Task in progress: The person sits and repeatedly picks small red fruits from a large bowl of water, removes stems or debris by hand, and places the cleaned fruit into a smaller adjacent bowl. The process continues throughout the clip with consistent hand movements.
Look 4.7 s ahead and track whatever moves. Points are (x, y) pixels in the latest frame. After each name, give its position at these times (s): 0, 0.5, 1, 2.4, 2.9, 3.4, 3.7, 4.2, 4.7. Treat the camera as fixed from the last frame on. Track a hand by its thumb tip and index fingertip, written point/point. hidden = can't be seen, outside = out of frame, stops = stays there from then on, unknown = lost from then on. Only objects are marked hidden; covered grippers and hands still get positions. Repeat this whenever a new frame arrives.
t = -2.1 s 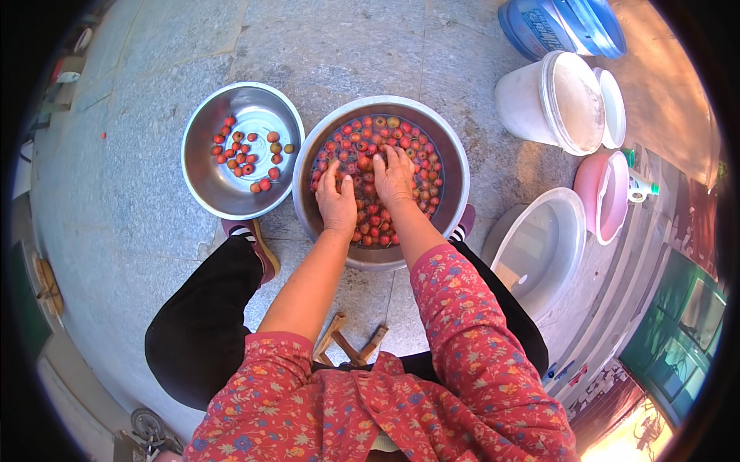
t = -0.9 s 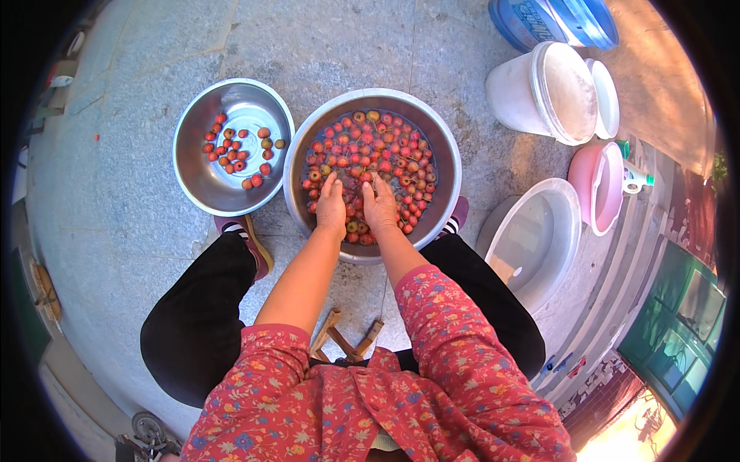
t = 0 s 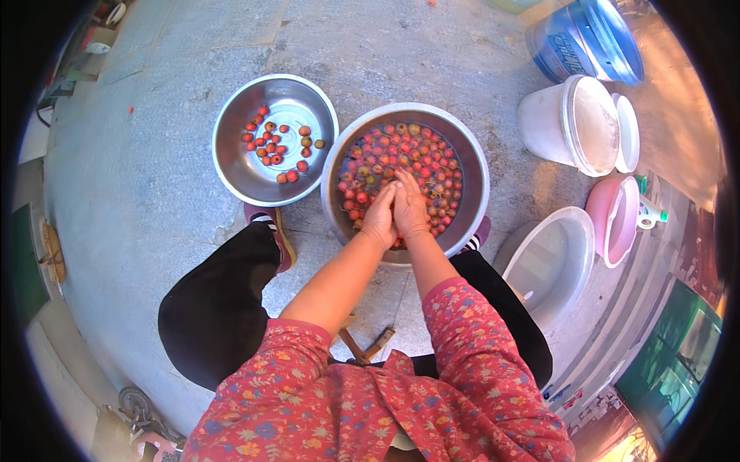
handful of small red fruits: (394, 199) (386, 190) (339, 155) hidden hidden hidden hidden hidden hidden
left hand: (389, 183)/(400, 178) (368, 173)/(388, 167) (312, 141)/(334, 133) (382, 190)/(389, 181) (369, 173)/(367, 163) (379, 181)/(386, 175) (363, 166)/(376, 162) (365, 160)/(357, 153) (376, 178)/(388, 175)
right hand: (400, 184)/(398, 173) (434, 174)/(413, 160) (431, 189)/(428, 185) (397, 196)/(394, 184) (419, 168)/(429, 160) (389, 183)/(394, 172) (375, 184)/(375, 170) (383, 155)/(395, 142) (392, 180)/(392, 170)

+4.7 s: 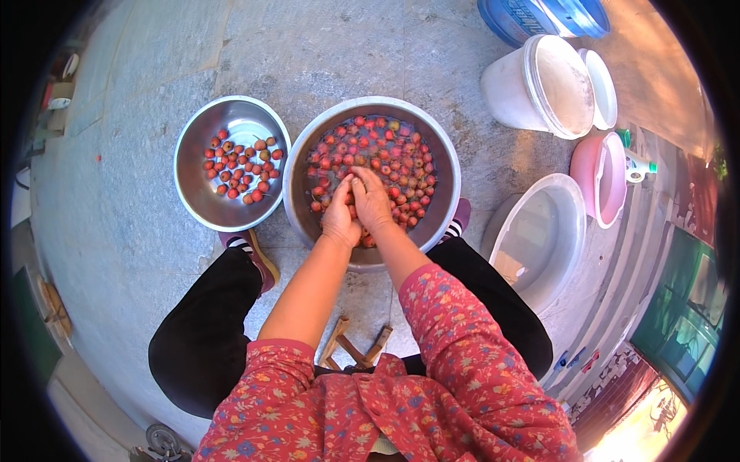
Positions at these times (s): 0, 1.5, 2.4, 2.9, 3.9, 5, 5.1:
handful of small red fruits: hidden hidden (349, 202) (352, 203) (362, 197) (292, 165) (286, 164)
left hand: (340, 182)/(352, 176) (344, 183)/(347, 174) (335, 183)/(352, 179) (338, 184)/(336, 180) (337, 181)/(356, 170) (283, 157)/(293, 151) (269, 156)/(278, 151)
right hand: (355, 181)/(354, 170) (367, 174)/(371, 162) (345, 194)/(347, 181) (359, 188)/(364, 179) (384, 175)/(363, 172) (292, 169)/(297, 151) (280, 168)/(286, 147)

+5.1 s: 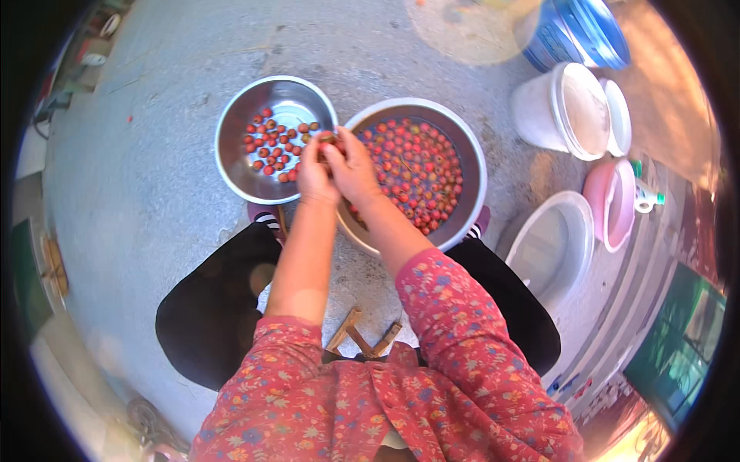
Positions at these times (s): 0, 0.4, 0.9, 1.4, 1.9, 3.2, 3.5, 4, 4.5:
handful of small red fruits: (328, 148) (285, 155) hidden hidden hidden hidden hidden hidden hidden
handful of small red fruits: hidden hidden hidden (365, 188) (361, 192) (385, 200) (401, 194) (388, 203) (377, 199)
left hand: (312, 138)/(322, 135) (264, 150)/(275, 141) (358, 169)/(355, 161) (355, 171)/(365, 170) (356, 178)/(371, 175) (375, 186)/(392, 184) (376, 179)/(392, 174) (382, 192)/(393, 188) (366, 181)/(379, 180)
right hand: (324, 149)/(332, 131) (329, 167)/(335, 152) (428, 182)/(433, 176) (363, 186)/(367, 172) (368, 195)/(368, 181) (392, 178)/(390, 177) (423, 171)/(407, 172) (391, 183)/(395, 183) (374, 205)/(381, 190)

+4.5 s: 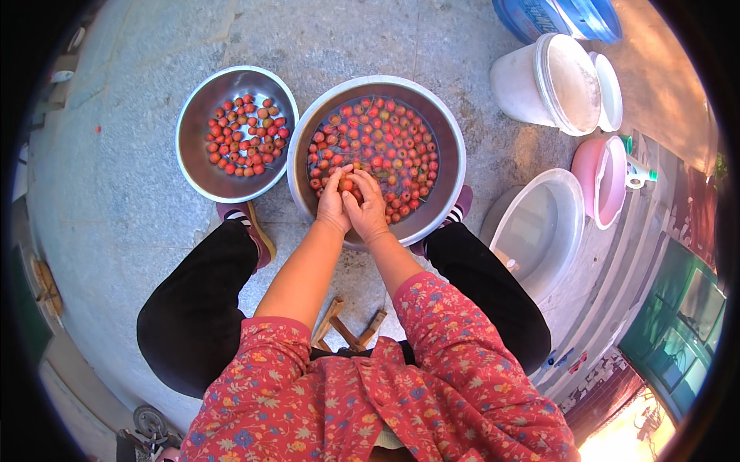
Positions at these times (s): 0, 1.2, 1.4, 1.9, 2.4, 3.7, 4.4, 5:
handful of small red fruits: (349, 186) (326, 188) (295, 183) (243, 153) hidden hidden hidden hidden
left hand: (337, 168)/(350, 166) (307, 168)/(323, 165) (273, 167)/(288, 161) (222, 155)/(238, 149) (311, 163)/(318, 160) (339, 177)/(356, 178) (339, 159)/(344, 151) (342, 172)/(361, 169)
right hand: (346, 193)/(353, 176) (340, 193)/(334, 170) (310, 194)/(302, 167) (391, 184)/(392, 180) (379, 188)/(382, 183) (344, 189)/(346, 176) (375, 158)/(382, 147) (354, 168)/(355, 156)

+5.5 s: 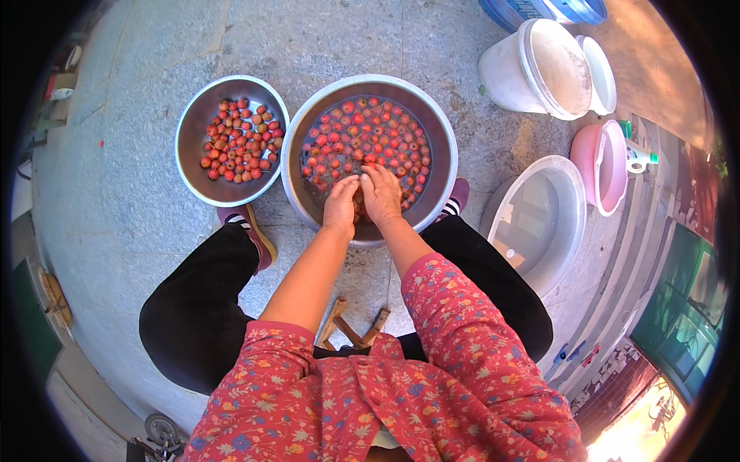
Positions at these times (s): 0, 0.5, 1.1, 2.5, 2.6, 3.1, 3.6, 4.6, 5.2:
handful of small red fruits: hidden hidden hidden hidden hidden (353, 187) (349, 190) (344, 180) (289, 168)
left hand: (351, 180)/(355, 177) (324, 175)/(339, 176) (330, 159)/(344, 152) (340, 168)/(337, 162) (336, 172)/(333, 167) (344, 169)/(354, 164) (343, 168)/(353, 166) (325, 163)/(343, 156) (263, 159)/(278, 149)
right hand: (364, 179)/(365, 169) (334, 193)/(335, 181) (341, 162)/(339, 148) (373, 168)/(379, 159) (362, 175)/(370, 165) (354, 176)/(352, 166) (360, 180)/(354, 168) (401, 150)/(372, 142) (390, 159)/(367, 154)

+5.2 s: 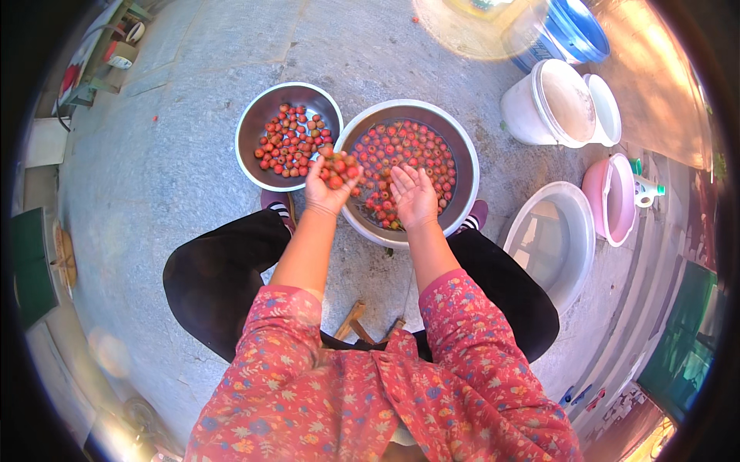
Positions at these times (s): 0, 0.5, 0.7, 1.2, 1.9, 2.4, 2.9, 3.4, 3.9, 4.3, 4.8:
wooden folding stool: (364, 329) (364, 329) (364, 329) (358, 332) (352, 318) (360, 306) (366, 303) stops
handful of small red fruits: (338, 167) (286, 142) hidden hidden hidden hidden hidden hidden hidden hidden hidden
handful of small red fruits: hidden hidden hidden hidden hidden hidden hidden hidden (393, 202) (386, 200) (377, 196)
left hand: (317, 155)/(330, 150) (262, 136)/(275, 139) (264, 111)/(267, 118) (316, 134)/(330, 128) (309, 111)/(324, 108) (367, 102)/(373, 103) (375, 149)/(375, 147) (374, 191)/(366, 185) (384, 187)/(388, 187) (375, 178)/(376, 179) (373, 184)/(383, 188)
right hand: (423, 170)/(404, 166) (378, 204)/(370, 209) (354, 247)/(354, 253) (340, 353)/(346, 354) (375, 345)/(368, 347) (362, 288)/(364, 280) (383, 236)/(388, 232) (407, 206)/(411, 207) (391, 191)/(394, 188) (411, 193)/(414, 199) (382, 196)/(388, 192)

